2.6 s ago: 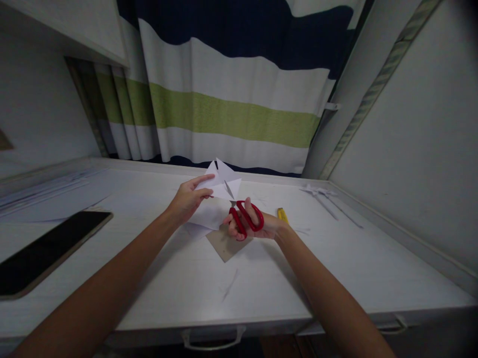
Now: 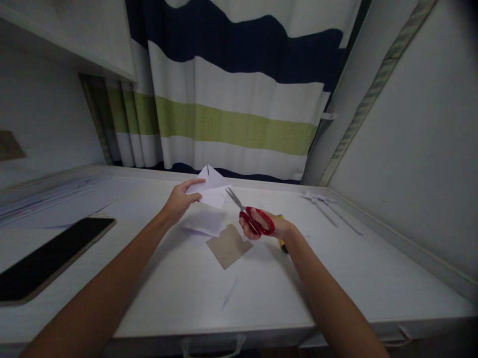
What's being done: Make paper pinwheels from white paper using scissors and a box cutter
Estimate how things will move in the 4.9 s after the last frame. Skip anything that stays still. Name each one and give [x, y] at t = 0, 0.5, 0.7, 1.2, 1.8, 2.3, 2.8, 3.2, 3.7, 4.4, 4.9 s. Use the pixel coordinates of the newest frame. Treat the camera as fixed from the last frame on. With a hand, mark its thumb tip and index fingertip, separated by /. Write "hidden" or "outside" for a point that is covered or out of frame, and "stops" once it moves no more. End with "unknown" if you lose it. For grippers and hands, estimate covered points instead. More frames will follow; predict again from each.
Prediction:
red-handled scissors: [246, 211] [255, 201] [252, 204] [249, 206] [250, 203] [242, 209] [238, 207] [237, 215] [234, 220] stops
creased white paper square with slits: [211, 186] [226, 212] [224, 218] [224, 211] [224, 198] [211, 186] [207, 184] [208, 181] [216, 185] stops
left hand: [203, 198]/[207, 182] [216, 214]/[227, 194] [214, 213]/[225, 190] [217, 203]/[215, 184] [214, 200]/[215, 195] [202, 198]/[203, 187] [200, 194]/[197, 183] [202, 191]/[198, 181] [210, 194]/[205, 184] stops
right hand: [250, 207]/[243, 225] [243, 206]/[246, 206] [239, 213]/[244, 209] [238, 212]/[244, 209] [241, 209]/[245, 214] [240, 215]/[244, 215] [234, 217]/[239, 207] [231, 220]/[228, 227] [238, 210]/[221, 234] stops

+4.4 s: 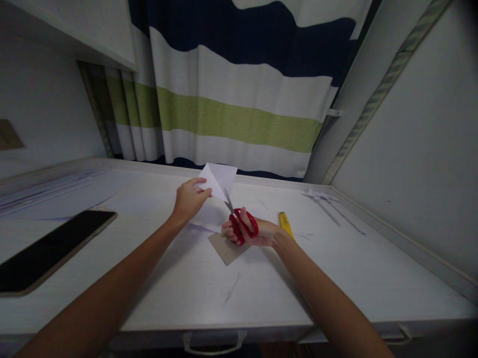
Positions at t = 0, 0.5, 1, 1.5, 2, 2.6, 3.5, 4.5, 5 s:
right hand: [239, 206]/[223, 230] [239, 207]/[223, 229] [240, 205]/[222, 230] [238, 206]/[223, 229] [238, 206]/[224, 229] [240, 205]/[224, 229] [238, 207]/[225, 230] [237, 209]/[229, 229] [235, 209]/[234, 227]

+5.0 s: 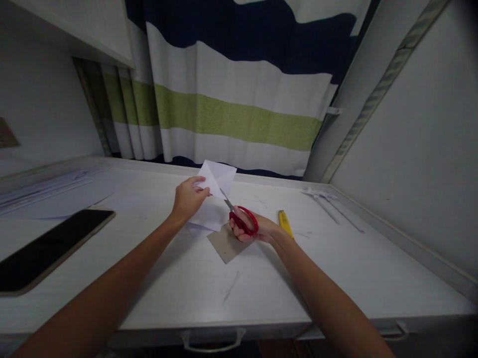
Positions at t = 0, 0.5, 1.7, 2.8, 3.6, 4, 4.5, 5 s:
creased white paper square with slits: [217, 178] [217, 177] [213, 178] [215, 179] [219, 184] [223, 187] [227, 190] [228, 188]
left hand: [210, 189]/[206, 179] [210, 189]/[206, 179] [204, 189]/[206, 179] [206, 189]/[206, 179] [210, 192]/[209, 183] [214, 195]/[213, 185] [220, 196]/[218, 188] [220, 196]/[217, 187]
right hand: [234, 208]/[233, 225] [234, 208]/[232, 226] [234, 216]/[236, 218] [238, 207]/[225, 229] [239, 208]/[228, 232] [240, 206]/[227, 230] [242, 202]/[229, 225] [243, 202]/[231, 224]

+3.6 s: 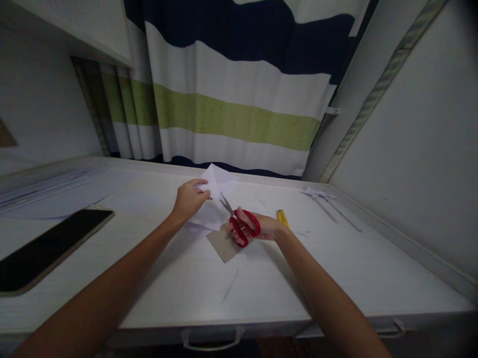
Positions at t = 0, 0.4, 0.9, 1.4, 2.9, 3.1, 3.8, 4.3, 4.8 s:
red-handled scissors: [236, 217] [237, 216] [239, 211] [240, 210] [240, 210] [240, 209] [240, 211] [243, 214] [251, 216]
creased white paper square with slits: [218, 184] [223, 187] [226, 190] [228, 188] [228, 185] [227, 185] [227, 186] [208, 175] [219, 180]
left hand: [209, 192]/[208, 183] [213, 194]/[212, 185] [219, 196]/[217, 187] [220, 196]/[217, 187] [222, 196]/[218, 187] [222, 196]/[219, 187] [221, 196]/[219, 188] [201, 185]/[198, 176] [211, 188]/[208, 182]
right hand: [239, 207]/[227, 231] [239, 206]/[227, 229] [241, 201]/[228, 225] [242, 201]/[230, 224] [243, 200]/[229, 221] [243, 200]/[230, 221] [240, 203]/[228, 220] [237, 214]/[242, 225] [250, 206]/[249, 210]

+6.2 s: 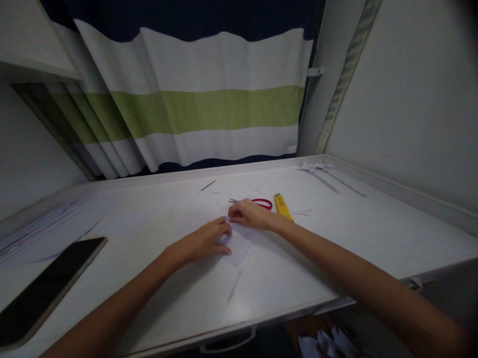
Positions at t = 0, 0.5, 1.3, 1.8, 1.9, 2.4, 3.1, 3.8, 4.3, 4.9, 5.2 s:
left hand: [231, 252]/[231, 240] [231, 242]/[232, 232] [230, 240]/[238, 238] [228, 244]/[239, 239] stops
right hand: [231, 221]/[230, 222] [239, 228]/[234, 232] [240, 230]/[237, 234] [251, 217]/[243, 218] [253, 218]/[246, 219] [259, 225]/[246, 214] [254, 224]/[248, 203] [245, 224]/[242, 214] [251, 231]/[245, 220] [245, 230]/[243, 232] [245, 231]/[242, 235]

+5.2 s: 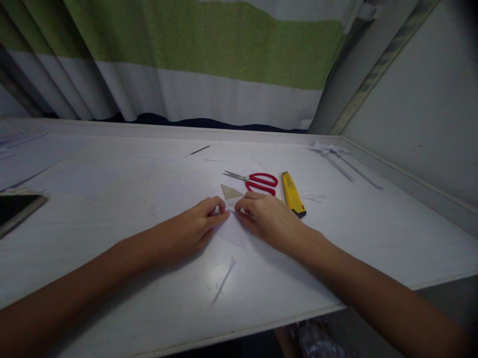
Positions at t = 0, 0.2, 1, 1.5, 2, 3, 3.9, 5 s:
left hand: [219, 225]/[235, 220] [220, 226]/[238, 219] [215, 226]/[237, 215] [218, 226]/[238, 219] [218, 226]/[234, 221] [215, 225]/[235, 220] [224, 234]/[231, 236] [226, 217]/[225, 222]

